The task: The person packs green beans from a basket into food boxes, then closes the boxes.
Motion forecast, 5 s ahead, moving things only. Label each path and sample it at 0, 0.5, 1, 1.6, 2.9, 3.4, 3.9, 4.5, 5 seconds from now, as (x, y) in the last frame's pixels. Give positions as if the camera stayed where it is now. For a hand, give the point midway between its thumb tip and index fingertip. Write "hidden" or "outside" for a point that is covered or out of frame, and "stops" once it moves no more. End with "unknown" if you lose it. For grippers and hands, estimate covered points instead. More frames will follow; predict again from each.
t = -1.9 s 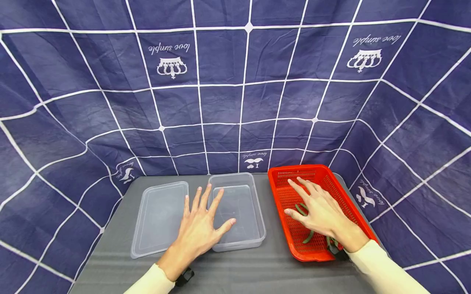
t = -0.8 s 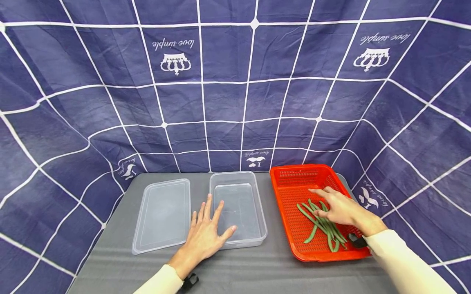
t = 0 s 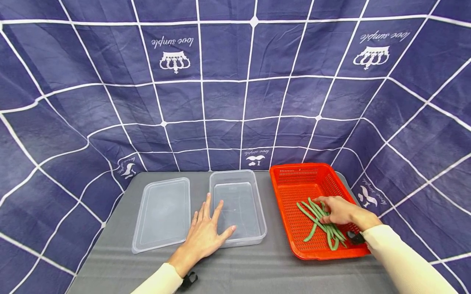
green bean: (326, 211) (325, 211) (325, 211) (325, 211) (309, 199) (294, 192) (275, 183) (257, 177) (242, 174)
right hand: (316, 214) (316, 216) (315, 215) (317, 213) (304, 197) (291, 190) (272, 182) (253, 176) (240, 174)

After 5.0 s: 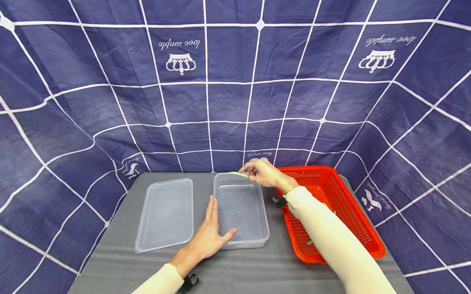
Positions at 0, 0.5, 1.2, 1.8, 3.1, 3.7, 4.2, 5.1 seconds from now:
green bean: (246, 176) (237, 175) (236, 180) (235, 182) (238, 192) stops
right hand: (243, 176) (233, 176) (232, 180) (231, 183) (242, 178) (272, 182) (292, 191) (318, 213)

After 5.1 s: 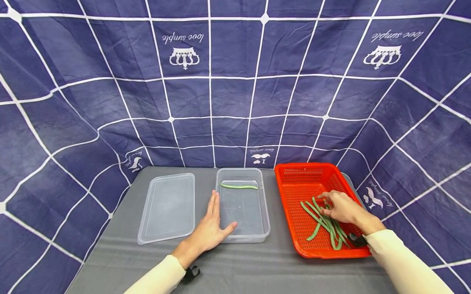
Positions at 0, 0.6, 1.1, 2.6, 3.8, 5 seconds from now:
green bean: (324, 214) (323, 214) (324, 214) (324, 205) (307, 194) (271, 180)
right hand: (319, 209) (320, 216) (322, 217) (325, 207) (309, 198) (270, 183)

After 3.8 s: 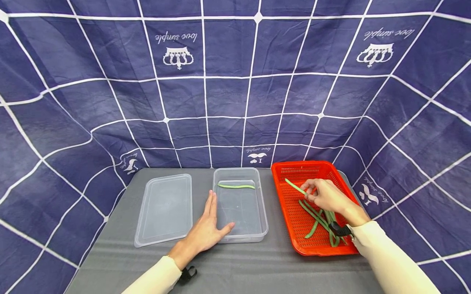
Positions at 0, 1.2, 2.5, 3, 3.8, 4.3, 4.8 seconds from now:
green bean: (303, 192) (267, 179) (237, 181) (236, 183) (236, 186) (236, 195) (236, 195)
right hand: (305, 197) (267, 182) (235, 184) stops

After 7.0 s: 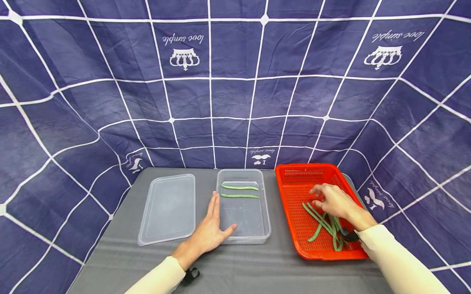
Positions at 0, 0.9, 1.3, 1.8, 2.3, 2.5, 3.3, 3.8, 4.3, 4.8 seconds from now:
green bean: hidden (329, 221) (325, 219) (323, 216) (321, 209) (318, 205) (304, 194) (295, 188) (288, 186) (277, 184)
right hand: (311, 201) (323, 218) (318, 218) (316, 215) (317, 205) (315, 203) (302, 194) (291, 187) (283, 185) (272, 184)

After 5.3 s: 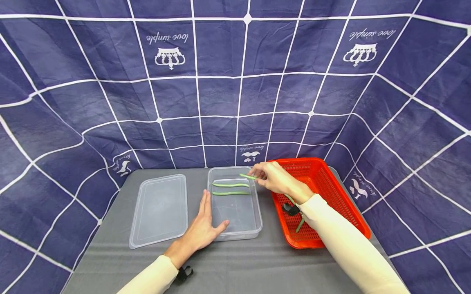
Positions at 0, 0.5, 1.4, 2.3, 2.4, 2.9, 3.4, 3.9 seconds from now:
green bean: (257, 179) (245, 180) (231, 181) (228, 183) (227, 184) (231, 190) stops
right hand: (250, 179) (238, 181) (223, 182) (219, 186) (219, 186) (220, 187) (226, 184) (243, 180)

